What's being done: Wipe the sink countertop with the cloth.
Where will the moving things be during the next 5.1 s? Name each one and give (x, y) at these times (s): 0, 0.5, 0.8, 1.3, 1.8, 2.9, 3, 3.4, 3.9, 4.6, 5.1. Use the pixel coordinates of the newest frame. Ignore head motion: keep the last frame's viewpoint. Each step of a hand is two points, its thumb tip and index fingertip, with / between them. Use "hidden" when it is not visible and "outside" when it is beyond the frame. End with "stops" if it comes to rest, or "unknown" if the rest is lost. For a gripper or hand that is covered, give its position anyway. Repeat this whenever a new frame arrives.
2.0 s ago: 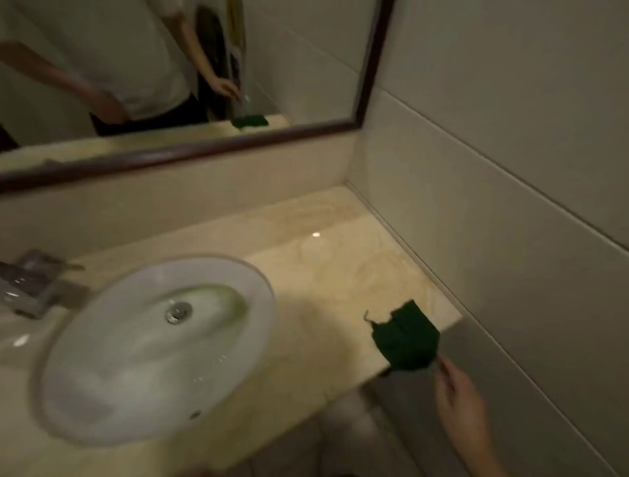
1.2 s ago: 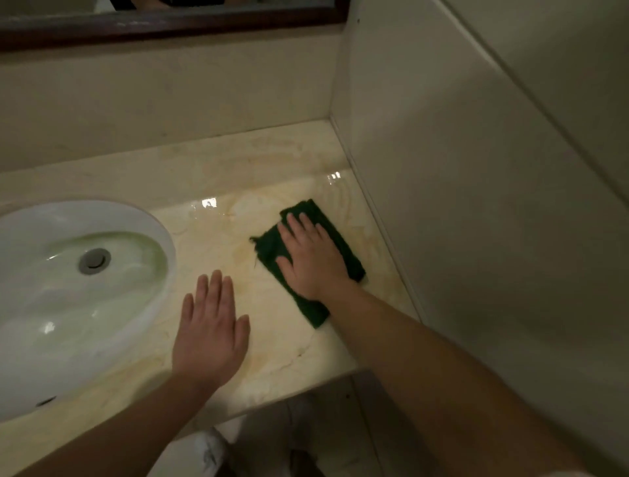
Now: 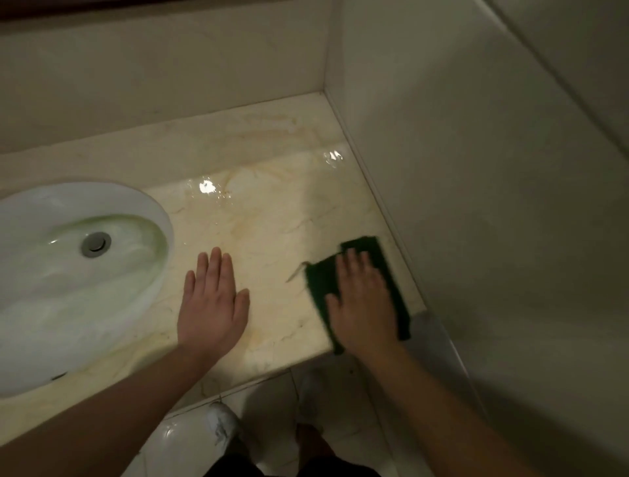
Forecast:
green cloth: (357, 293) (347, 210) (315, 140) (262, 177) (267, 151) (338, 241) (296, 295) (328, 223) (204, 165) (260, 263) (191, 301)
left hand: (241, 288)/(222, 256) (217, 208)/(192, 184) (217, 207)/(192, 183) (215, 208)/(193, 182) (214, 210)/(192, 183) (213, 239)/(189, 211) (216, 257)/(194, 229) (209, 261)/(187, 231) (209, 260)/(189, 230) (292, 249)/(252, 229) (219, 298)/(192, 262)
right hand: (332, 292)/(347, 254) (324, 192)/(346, 165) (293, 127)/(311, 106) (236, 178)/(234, 153) (239, 148)/(246, 124) (309, 232)/(327, 203) (265, 297)/(273, 256) (301, 213)/(315, 186) (174, 174)/(165, 151) (318, 231)/(311, 205) (316, 246)/(320, 218)

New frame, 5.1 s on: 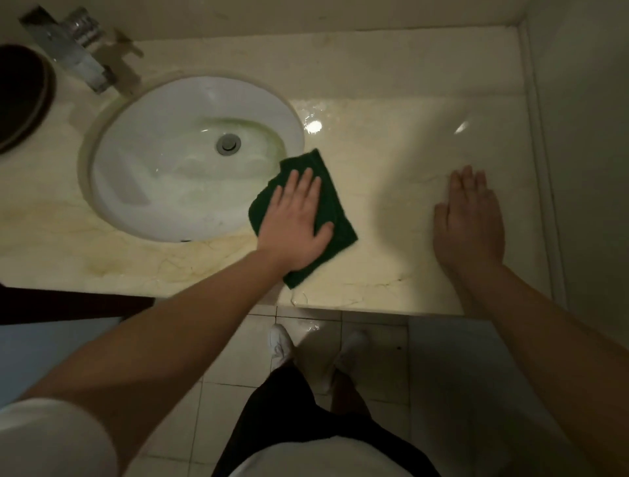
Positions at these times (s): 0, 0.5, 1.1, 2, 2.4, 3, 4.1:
green cloth: (304, 216) (427, 254) (315, 248) (131, 262) (146, 266) (58, 256) (23, 195)
left hand: (330, 223)/(314, 181) (456, 288)/(451, 236) (341, 278)/(339, 227) (153, 280)/(162, 235) (162, 281)/(173, 237) (25, 235)/(26, 204) outside
right hand: (444, 204)/(458, 176) (476, 223)/(484, 195) (371, 241)/(391, 212) (229, 257)/(259, 231) (228, 258)/(259, 233) (69, 267)/(86, 228) (4, 211)/(17, 180)

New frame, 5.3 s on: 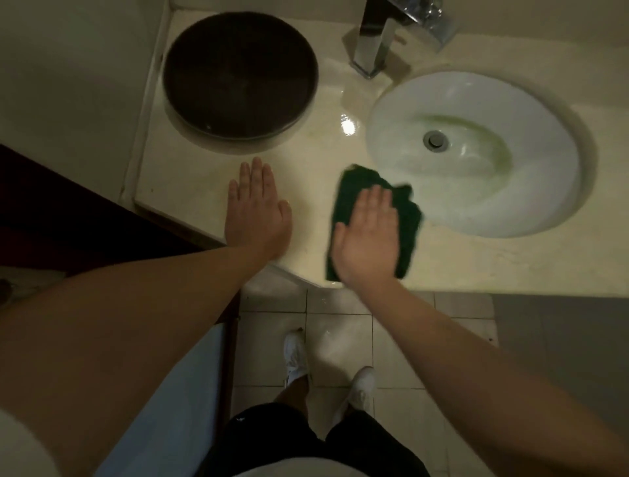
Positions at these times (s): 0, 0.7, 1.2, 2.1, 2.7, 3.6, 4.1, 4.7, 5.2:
green cloth: (374, 223) (495, 258) (331, 191) (273, 175) (203, 188) (201, 196) (383, 235) (523, 260) (460, 249)
left hand: (279, 200)/(262, 166) (279, 200)/(261, 166) (279, 196)/(260, 164) (308, 184)/(288, 148) (240, 179)/(196, 163) (241, 192)/(198, 174) (442, 262)/(425, 223) (387, 241)/(356, 207) (392, 236)/(369, 202)
right hand: (341, 221)/(370, 192) (467, 249)/(504, 235) (296, 194)/(314, 161) (352, 212)/(354, 182) (351, 211)/(355, 181) (375, 221)/(368, 191) (444, 206)/(448, 174) (522, 253)/(547, 227) (487, 230)/(469, 224)

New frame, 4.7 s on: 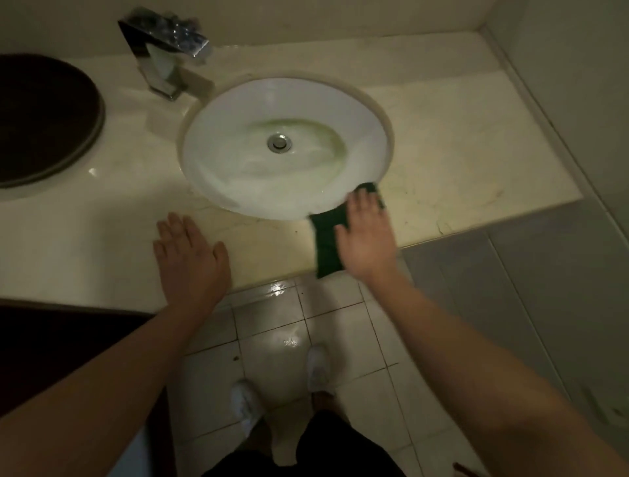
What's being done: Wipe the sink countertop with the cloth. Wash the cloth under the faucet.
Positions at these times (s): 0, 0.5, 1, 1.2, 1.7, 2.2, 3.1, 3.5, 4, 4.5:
green cloth: (347, 230) (283, 236) (258, 152) (253, 127) (254, 102) (276, 94) (245, 85) (226, 113) (231, 107) (237, 110)
left hand: (216, 248)/(181, 223) (214, 242)/(186, 216) (254, 130)/(245, 137) (244, 109)/(242, 113) (250, 61)/(255, 68) (245, 84)/(224, 73) (230, 67)/(232, 57) (209, 87)/(219, 88) (206, 73)/(217, 78) (199, 73)/(221, 76)
right hand: (341, 225)/(358, 196) (297, 213)/(286, 212) (261, 130)/(246, 125) (257, 100)/(251, 99) (260, 51)/(274, 71) (277, 51)/(267, 36) (267, 79)/(265, 78) (216, 28)/(217, 37) (196, 16)/(192, 27) (220, 34)/(219, 60)

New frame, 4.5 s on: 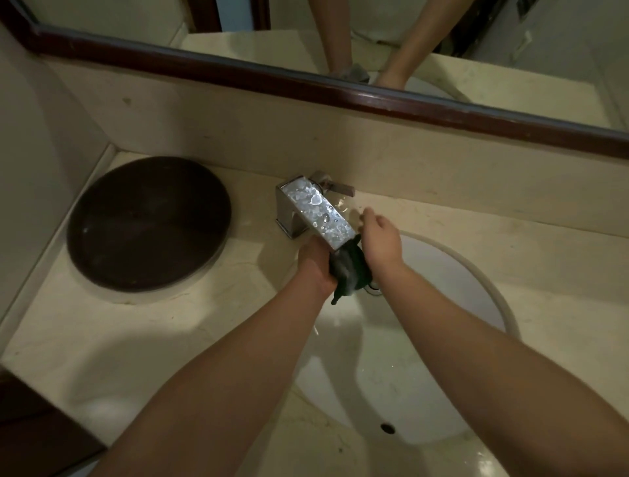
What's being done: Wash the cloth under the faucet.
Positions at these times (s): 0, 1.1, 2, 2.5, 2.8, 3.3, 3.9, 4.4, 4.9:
green cloth: (350, 269) (355, 273) (368, 253) (344, 270) (355, 264) (351, 281) (354, 279) stops
left hand: (328, 227)/(346, 228) (329, 239)/(334, 246) (372, 284)/(370, 260) (336, 236)/(346, 236) (343, 229)/(357, 236) (341, 240)/(347, 248) (328, 238)/(333, 239) (349, 244)/(348, 249) (355, 239)/(342, 243)
right hand: (365, 208)/(353, 224) (363, 255)/(352, 262) (395, 207)/(378, 210) (352, 268)/(347, 276) (347, 251)/(328, 266) (334, 280)/(331, 284) (354, 264)/(349, 272) (364, 262)/(342, 264) (355, 253)/(346, 265)

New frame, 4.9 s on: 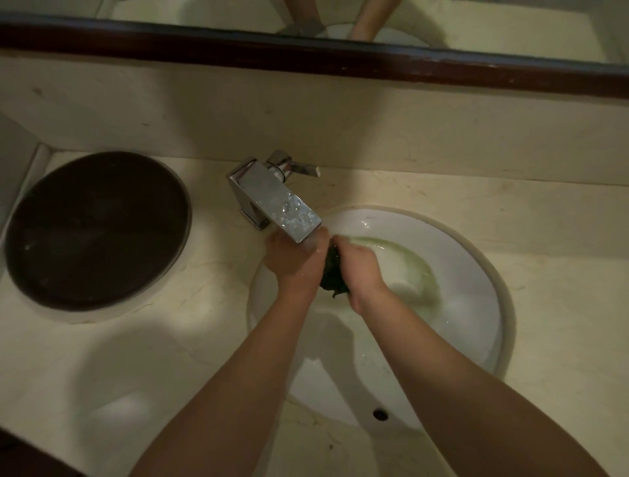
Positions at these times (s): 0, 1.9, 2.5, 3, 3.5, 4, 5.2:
green cloth: (333, 269) hidden hidden (327, 240) (328, 246) (329, 301) (430, 320)

